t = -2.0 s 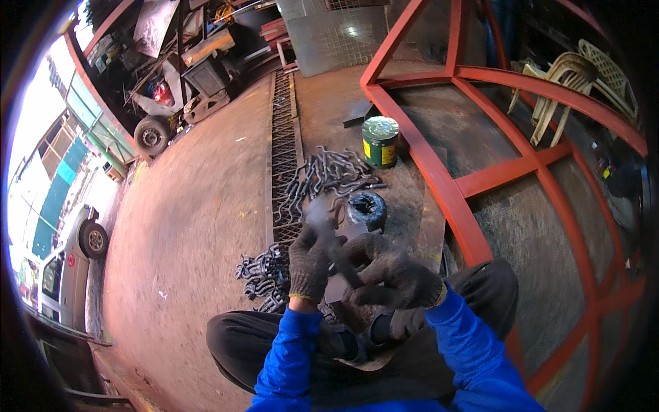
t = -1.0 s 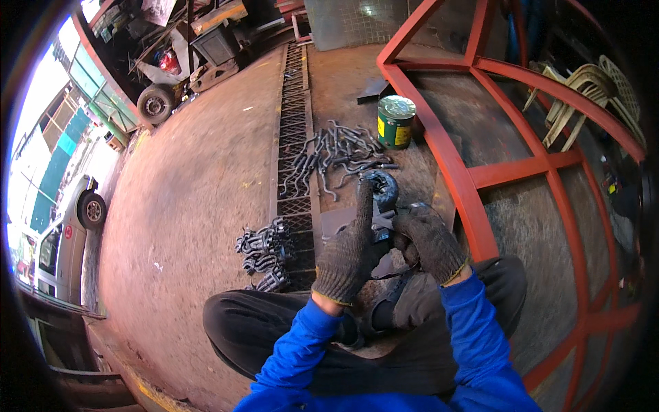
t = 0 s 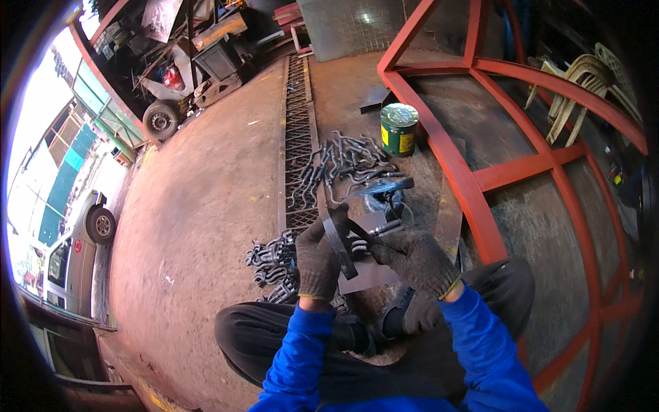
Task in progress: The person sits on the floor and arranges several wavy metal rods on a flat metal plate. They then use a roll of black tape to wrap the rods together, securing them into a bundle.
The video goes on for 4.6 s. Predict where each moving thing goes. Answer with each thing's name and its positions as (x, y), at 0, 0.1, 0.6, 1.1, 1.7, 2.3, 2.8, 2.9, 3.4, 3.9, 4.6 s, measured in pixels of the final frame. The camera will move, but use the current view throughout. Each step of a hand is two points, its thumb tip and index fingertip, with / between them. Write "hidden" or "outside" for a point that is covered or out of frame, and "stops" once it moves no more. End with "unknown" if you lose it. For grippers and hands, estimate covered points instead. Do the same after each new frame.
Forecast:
black tape strip: (352, 227) (355, 226) (356, 214) (364, 220) (373, 234) (381, 236) (376, 230) (379, 237) (382, 239) (381, 234) (373, 238)
left hand: (343, 229)/(341, 208) (338, 223)/(335, 210) (341, 217)/(339, 204) (348, 228)/(340, 205) (363, 236)/(363, 204) (378, 241)/(380, 211) (374, 230)/(378, 218) (374, 229)/(378, 216) (378, 255)/(383, 226) (366, 231)/(375, 226) (349, 221)/(352, 216)
right hand: (376, 250)/(376, 247) (380, 250)/(381, 241) (401, 238)/(404, 234) (396, 245)/(396, 239) (376, 267)/(376, 250) (387, 259)/(390, 245) (393, 242)/(394, 228) (394, 238)/(398, 222) (391, 241)/(403, 232) (397, 234)/(394, 214) (387, 242)/(384, 234)

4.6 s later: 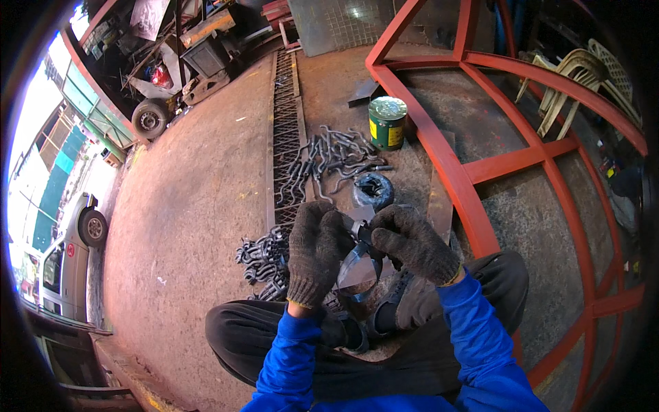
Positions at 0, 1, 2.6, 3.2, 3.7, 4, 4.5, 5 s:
black tape strip: (360, 233) (347, 241) (351, 231) (357, 217) (352, 227) (359, 227) (357, 227) (344, 226)
left hand: (335, 216)/(338, 212) (301, 212)/(306, 211) (328, 216)/(325, 207) (348, 215)/(350, 211) (339, 216)/(345, 211) (348, 223)/(351, 217) (337, 217)/(349, 218) (320, 213)/(332, 211)
right hand: (374, 237)/(371, 229) (358, 269)/(360, 245) (359, 252)/(366, 236) (362, 239)/(363, 227) (368, 238)/(365, 229) (368, 239)/(366, 230) (373, 233)/(369, 223) (362, 256)/(360, 244)

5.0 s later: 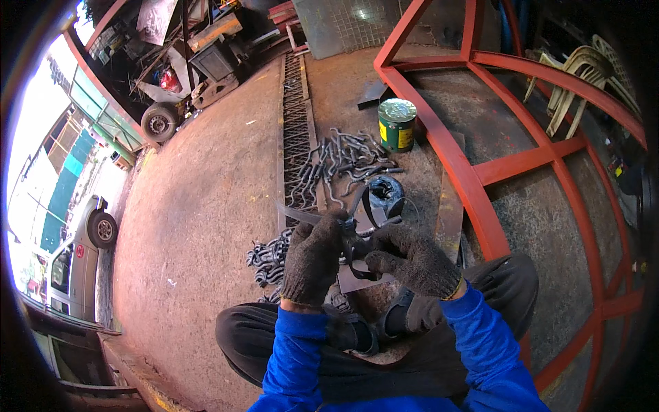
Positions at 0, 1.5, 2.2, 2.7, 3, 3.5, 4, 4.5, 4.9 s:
black tape strip: (355, 229) (384, 225) (383, 221) (395, 216) (401, 208) (405, 218) (423, 214) (418, 212) (415, 190)
left hand: (331, 216)/(344, 214) (376, 235)/(376, 240) (373, 240)/(371, 236) (372, 250)/(363, 233) (368, 251)/(362, 237) (380, 256)/(384, 254) (368, 259)/(374, 242) (361, 275)/(378, 247) (354, 229)/(352, 215)
right hand: (373, 259)/(371, 247) (401, 216)/(390, 213) (382, 235)/(376, 231) (423, 199)/(408, 198) (430, 196)/(418, 189) (421, 200)/(411, 199) (437, 189)/(431, 183) (445, 185)/(432, 184) (430, 195)/(428, 179)

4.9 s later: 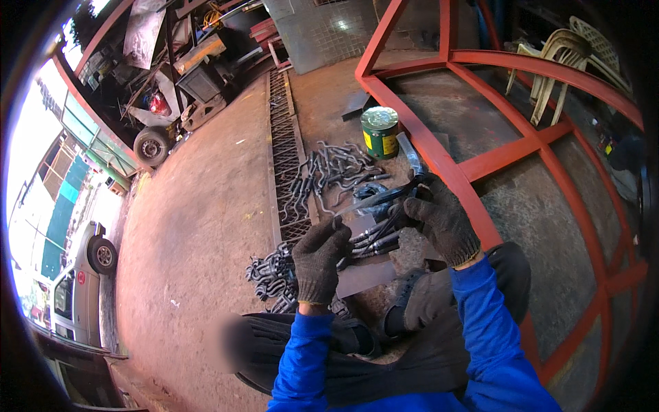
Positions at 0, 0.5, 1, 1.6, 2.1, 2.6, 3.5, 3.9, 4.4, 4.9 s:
black tape strip: (396, 193) (389, 207) (388, 201) (408, 203) (410, 192) (401, 195) (422, 205) (437, 199) (457, 225) (451, 193)
left hand: (342, 236)/(340, 223) (328, 235)/(331, 222) (333, 230)/(341, 223) (382, 259)/(378, 251) (391, 270)/(393, 253) (376, 256)/(359, 215) (402, 221)/(392, 220) (422, 219)/(417, 198) (394, 169)/(390, 168) (443, 203)/(437, 202)
right hand: (411, 196)/(408, 181) (410, 201)/(422, 175) (414, 197)/(415, 191) (428, 186)/(423, 184) (424, 158)/(414, 155) (400, 195)/(400, 176) (435, 196)/(426, 184) (446, 197)/(437, 176) (457, 223)/(439, 194) (460, 188)/(445, 177)

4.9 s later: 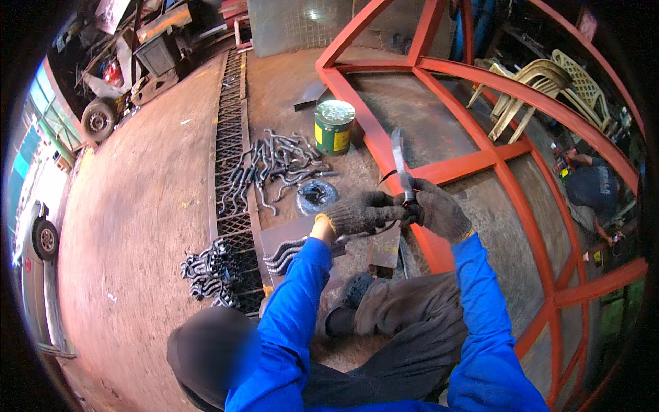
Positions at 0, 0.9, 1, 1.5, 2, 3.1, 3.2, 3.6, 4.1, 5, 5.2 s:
black tape strip: (408, 201) (364, 150) (366, 147) (415, 102) (388, 72) (429, 174) (417, 185) (399, 202) (413, 193) (412, 179) (413, 180)
roll of black tape: (317, 199) (317, 199) (317, 199) (285, 209) (258, 226) (244, 224) stops
left hand: (399, 212)/(391, 209) (393, 208)/(379, 184) (393, 204)/(378, 183) (435, 183)/(424, 166) (308, 156)/(306, 157) (362, 216)/(368, 206) (382, 227)/(383, 210) (379, 244)/(378, 229) (362, 209)/(361, 209) (332, 180)/(331, 171) (336, 178)/(332, 170)
right hand: (419, 197)/(402, 183) (362, 122)/(362, 129) (360, 119)/(363, 127) (436, 95)/(433, 86) (462, 19)/(461, 25) (420, 100)/(408, 106) (417, 122)/(404, 124) (431, 128)/(412, 119) (498, 144)/(485, 132) (501, 151)/(493, 139) (504, 152)/(495, 138)

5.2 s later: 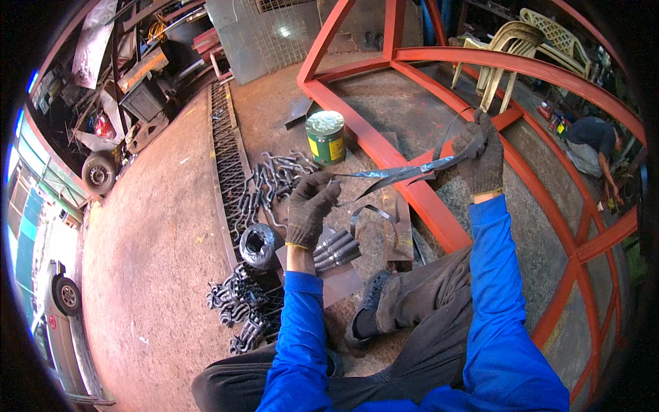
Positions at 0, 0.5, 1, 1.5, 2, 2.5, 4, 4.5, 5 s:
black tape strip: (407, 172) (399, 170) (401, 170) (397, 199) (390, 194) (352, 200) (347, 247) (342, 235) (341, 234)
bundle of wavy metal rods: (328, 252) (328, 252) (328, 252) (328, 252) (328, 252) (328, 252) (342, 246) stops
left hand: (335, 187)/(330, 179) (320, 187)/(317, 174) (326, 186)/(328, 183) (333, 199)/(329, 196) (323, 199)/(320, 193) (304, 184)/(306, 181) (339, 262)/(327, 218) (339, 262)/(326, 219) (341, 261)/(337, 221)
right hand: (488, 125)/(476, 113) (484, 118)/(477, 117) (484, 117)/(478, 117) (461, 123)/(442, 160) (440, 144)/(431, 139) (392, 220)/(393, 195) (354, 273)/(355, 267) (337, 259)/(342, 258) (348, 247)/(345, 244)

